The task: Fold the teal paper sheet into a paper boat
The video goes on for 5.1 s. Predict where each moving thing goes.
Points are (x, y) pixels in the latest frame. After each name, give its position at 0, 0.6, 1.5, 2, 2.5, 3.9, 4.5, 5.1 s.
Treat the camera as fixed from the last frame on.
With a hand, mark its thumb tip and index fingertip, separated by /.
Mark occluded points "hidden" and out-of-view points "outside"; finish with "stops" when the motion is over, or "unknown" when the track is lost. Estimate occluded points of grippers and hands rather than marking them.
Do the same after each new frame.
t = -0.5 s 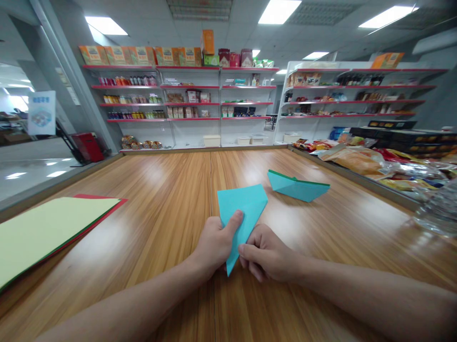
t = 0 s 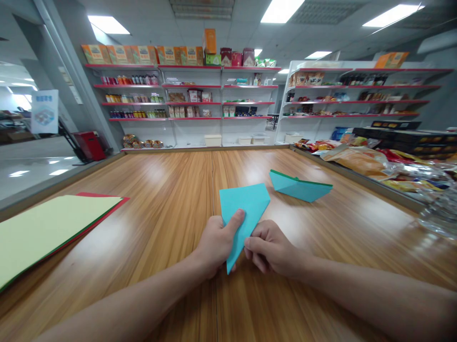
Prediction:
folded teal paper sheet: (243, 215) (242, 214) (238, 214) (237, 214) (237, 213) (240, 211) (239, 208) (233, 203)
left hand: (243, 210)/(241, 240) (243, 211)/(238, 235) (242, 211)/(235, 233) (243, 212)/(236, 232) (242, 210)/(234, 232) (240, 210)/(232, 235) (238, 209)/(229, 233) (234, 204)/(225, 230)
right hand: (244, 243)/(249, 261) (251, 227)/(256, 243) (257, 212)/(263, 226) (261, 205)/(266, 220) (258, 207)/(256, 224) (239, 242)/(243, 268) (231, 260)/(246, 285) (236, 272)/(242, 294)

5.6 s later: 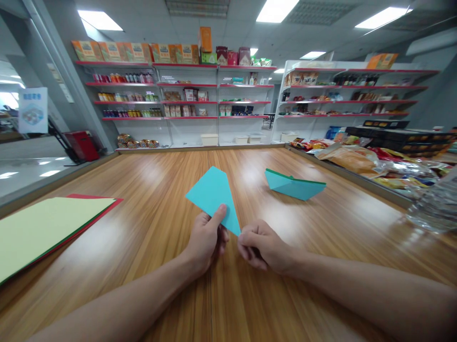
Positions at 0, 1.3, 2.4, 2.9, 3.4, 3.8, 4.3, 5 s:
folded teal paper sheet: (216, 197) (228, 196) (231, 188) (237, 256) (233, 271) (235, 275) (235, 274) (235, 265)
left hand: (228, 205)/(224, 227) (236, 212)/(238, 212) (224, 206)/(229, 205) (229, 211)/(235, 205) (235, 236)/(240, 231) (237, 241)/(239, 241) (239, 243)/(238, 244) (237, 232)/(237, 234)
right hand: (239, 241)/(246, 259) (234, 223)/(236, 229) (242, 209)/(238, 221) (241, 217)/(236, 203) (237, 229)/(233, 219) (236, 228)/(233, 228) (234, 230)/(238, 231) (238, 248)/(233, 243)

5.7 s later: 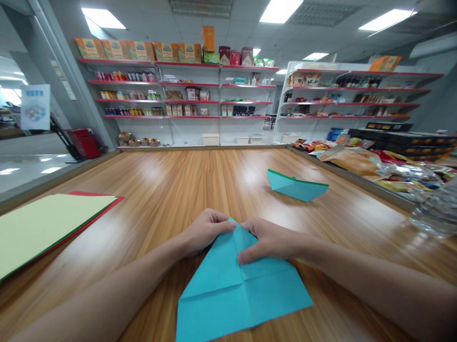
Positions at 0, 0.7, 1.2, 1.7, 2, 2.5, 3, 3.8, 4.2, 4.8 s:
folded teal paper sheet: (241, 279) (240, 286) (241, 288) (243, 295) (244, 297) (244, 297) (242, 294) stops
left hand: (238, 226)/(227, 240) (240, 232)/(228, 244) (241, 232)/(224, 250) (245, 247)/(222, 257) (244, 238)/(221, 252) (238, 223)/(217, 245) (238, 220)/(220, 240) (234, 224)/(230, 230) (233, 227)/(230, 231) (233, 227)/(227, 234)
right hand: (241, 263)/(236, 255) (239, 261)/(243, 259) (239, 270)/(240, 266) (240, 276)/(244, 271) (240, 277)/(251, 270) (242, 278)/(243, 271) (240, 274)/(245, 270) stops

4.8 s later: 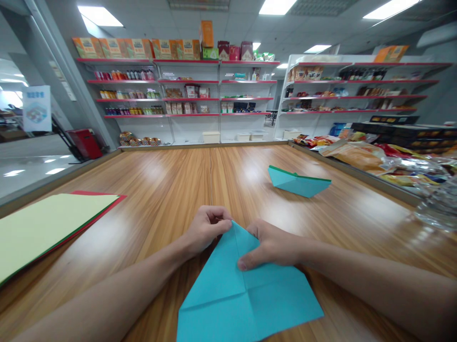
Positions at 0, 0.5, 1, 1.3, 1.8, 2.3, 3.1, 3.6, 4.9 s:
folded teal paper sheet: (246, 288) (246, 289) (244, 287) (245, 288) (245, 288) (245, 286) (240, 271) (241, 250) (240, 253)
left hand: (234, 224)/(227, 230) (234, 224)/(226, 231) (232, 224)/(227, 230) (233, 225)/(227, 230) (234, 227)/(227, 230) (243, 224)/(225, 237) (243, 229)/(236, 235) (236, 241)/(243, 229) (240, 239)/(238, 236)
right hand: (242, 271)/(247, 266) (242, 271)/(245, 266) (242, 269)/(249, 263) (242, 271)/(248, 266) (242, 270)/(248, 265) (241, 268)/(249, 262) (239, 257)/(237, 253) (247, 249)/(239, 238) (245, 250)/(239, 240)

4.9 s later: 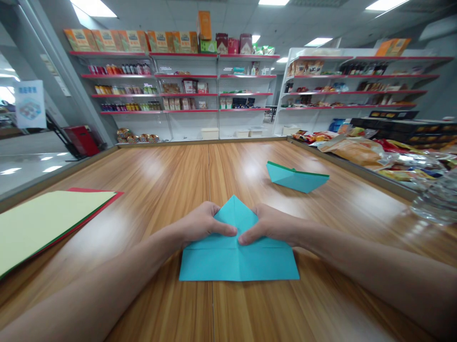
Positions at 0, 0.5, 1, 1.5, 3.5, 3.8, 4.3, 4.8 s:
folded teal paper sheet: (238, 247) (238, 247) (238, 248) (237, 249) (239, 221) (241, 215) (245, 212) (248, 231)
left hand: (237, 233)/(236, 231) (238, 234)/(237, 232) (237, 236)/(236, 233) (235, 241)/(235, 234) (219, 191)/(224, 197) (223, 197)/(225, 202) (225, 209)/(228, 210) (226, 209)/(246, 236)
right hand: (243, 244)/(237, 235) (242, 245)/(237, 236) (241, 245)/(238, 238) (243, 246)/(236, 236) (243, 206)/(237, 196) (245, 203)/(238, 202) (244, 211)/(238, 199) (247, 223)/(239, 213)

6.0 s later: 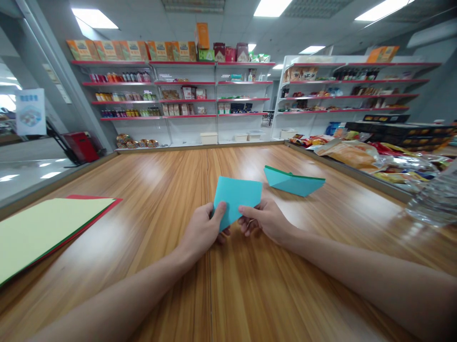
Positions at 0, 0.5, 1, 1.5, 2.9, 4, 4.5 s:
folded teal paper sheet: (236, 199) (236, 210) (241, 218) (237, 226) (234, 223) (232, 200) (230, 200)
left hand: (230, 204)/(227, 218) (222, 197)/(220, 225) (227, 199)/(224, 229) (224, 192)/(217, 219) (222, 193)/(217, 219) (233, 210)/(231, 199) (231, 209)/(225, 195)
right hand: (239, 210)/(240, 222) (235, 216)/(240, 239) (232, 228)/(235, 250) (224, 254)/(234, 276) (234, 228)/(240, 252) (242, 207)/(248, 214) (243, 203)/(249, 211)

